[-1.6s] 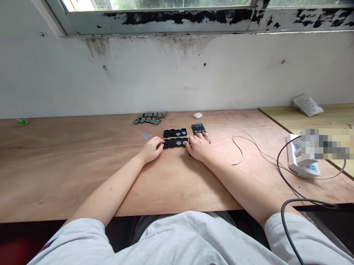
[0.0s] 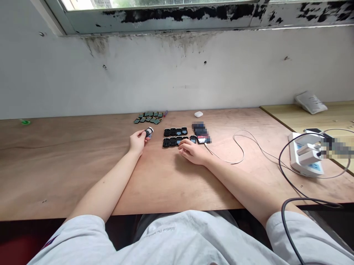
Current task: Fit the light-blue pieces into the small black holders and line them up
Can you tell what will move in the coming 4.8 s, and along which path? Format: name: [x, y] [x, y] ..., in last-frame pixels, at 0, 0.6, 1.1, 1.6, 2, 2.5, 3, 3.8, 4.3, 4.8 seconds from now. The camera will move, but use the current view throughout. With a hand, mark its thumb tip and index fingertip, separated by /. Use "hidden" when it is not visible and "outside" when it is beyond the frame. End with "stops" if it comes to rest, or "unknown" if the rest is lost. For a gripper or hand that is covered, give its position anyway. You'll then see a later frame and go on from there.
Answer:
small black holder: [149, 132] [160, 132] [166, 132] stops
small black holder: [193, 139] [193, 139] [192, 139] [184, 148] [177, 157] [173, 142] [148, 131] [159, 142] stops
left hand: [145, 132]/[146, 130] [161, 136]/[163, 135] [159, 138]/[166, 133] [179, 159]/[179, 159] [177, 160]/[179, 155] [167, 143]/[169, 139] [146, 132]/[146, 130] [163, 143]/[161, 145] [165, 145]/[163, 145] [164, 145]/[165, 145]
right hand: [180, 151]/[178, 151] [180, 151]/[178, 152] [186, 142]/[189, 142] [180, 154]/[183, 159] [180, 160]/[177, 159] [181, 149]/[178, 145] [181, 152]/[178, 150] stops

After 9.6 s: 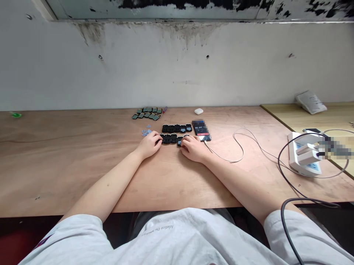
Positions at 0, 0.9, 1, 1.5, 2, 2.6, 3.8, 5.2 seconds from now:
small black holder: hidden hidden hidden hidden [188, 139] [187, 140] [176, 157] [157, 127]
left hand: [162, 141]/[163, 141] [162, 141]/[163, 141] [162, 141]/[163, 142] [162, 141]/[163, 142] [159, 138]/[160, 140] [159, 138]/[160, 141] [180, 161]/[179, 157] [157, 129]/[158, 129]
right hand: [183, 148]/[182, 148] [183, 147]/[182, 148] [183, 147]/[182, 148] [185, 144]/[187, 146] [186, 148]/[187, 148] [185, 143]/[188, 144] [178, 153]/[183, 158] [183, 138]/[187, 137]

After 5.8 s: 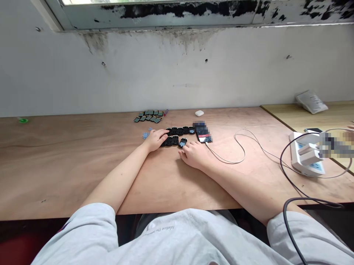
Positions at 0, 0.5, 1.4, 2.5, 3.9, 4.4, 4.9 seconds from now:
small black holder: [183, 143] [175, 155] [154, 139] [168, 141] stops
small black holder: [191, 130] [191, 130] [191, 130] [192, 130] [174, 142] [154, 130] [164, 129]
small black holder: [183, 143] [183, 143] [183, 143] [193, 138] [194, 137] stops
small black holder: [175, 141] [175, 141] [175, 141] [186, 138] hidden [187, 138] [187, 138]
left hand: [166, 134]/[169, 132] [179, 160]/[177, 157] [154, 138]/[155, 138] [161, 141]/[163, 139] [167, 144]/[169, 141] [152, 132]/[153, 131] [166, 131]/[165, 134]
right hand: [180, 152]/[185, 154] [182, 155]/[179, 157] [184, 152]/[182, 154] [185, 140]/[189, 135] [182, 150]/[178, 143] [184, 151]/[180, 151] [185, 146]/[183, 146]

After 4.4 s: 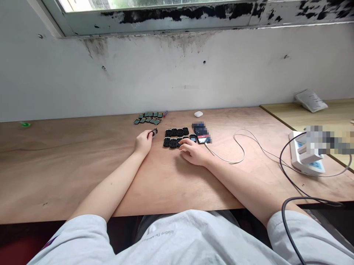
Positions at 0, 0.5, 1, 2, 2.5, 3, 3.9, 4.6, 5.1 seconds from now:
small black holder: [174, 132] [174, 132] [174, 132] [174, 132] [174, 132] [174, 132] [177, 125] [179, 128] [181, 129]
small black holder: [168, 133] [168, 133] [168, 133] [168, 133] [168, 133] [168, 133] [171, 124] hidden hidden
small black holder: [154, 132] [163, 130] [168, 132] [168, 132] [168, 132] [168, 132] hidden [168, 130] [169, 130]
small black holder: [193, 138] [193, 137] [192, 138] [163, 137] [156, 136] [164, 141] hidden hidden hidden
small black holder: [186, 131] [186, 131] [186, 131] [186, 131] [186, 131] [186, 131] [187, 122] [189, 125] [191, 127]
small black holder: [180, 132] [180, 132] [180, 132] [180, 132] [180, 132] [180, 132] [181, 124] [184, 128] [186, 130]
left hand: [152, 133]/[153, 133] [165, 133]/[164, 135] [164, 134]/[166, 127] [158, 137]/[160, 137] [154, 137]/[155, 138] [166, 146]/[166, 145] [179, 149]/[177, 132] [182, 144]/[182, 132] [183, 144]/[183, 133]
right hand: [183, 152]/[180, 152] [184, 147]/[182, 147] [185, 143]/[190, 143] [182, 151]/[180, 151] [183, 148]/[182, 152] [180, 153]/[178, 149] [182, 144]/[183, 139] [184, 139]/[186, 134] [185, 140]/[186, 134]

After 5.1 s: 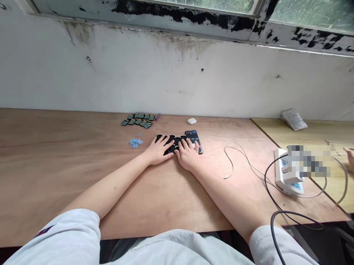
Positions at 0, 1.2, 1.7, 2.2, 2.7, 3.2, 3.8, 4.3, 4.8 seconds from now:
small black holder: [184, 138] [184, 139] [184, 139] [184, 139] [184, 139] [184, 146] [165, 166] stops
left hand: [173, 154]/[175, 142] [171, 158]/[171, 141] [172, 157]/[172, 141] [171, 154]/[171, 139] [138, 141]/[139, 137] [140, 143]/[142, 141] [157, 155]/[162, 152] [162, 162]/[165, 164] [164, 166]/[167, 164]
right hand: [176, 150]/[178, 143] [175, 155]/[177, 145] [178, 157]/[178, 145] [175, 153]/[178, 144] [175, 152]/[180, 144] [177, 153]/[182, 153] [167, 172]/[164, 171] [171, 167]/[168, 166] [169, 168]/[168, 166]

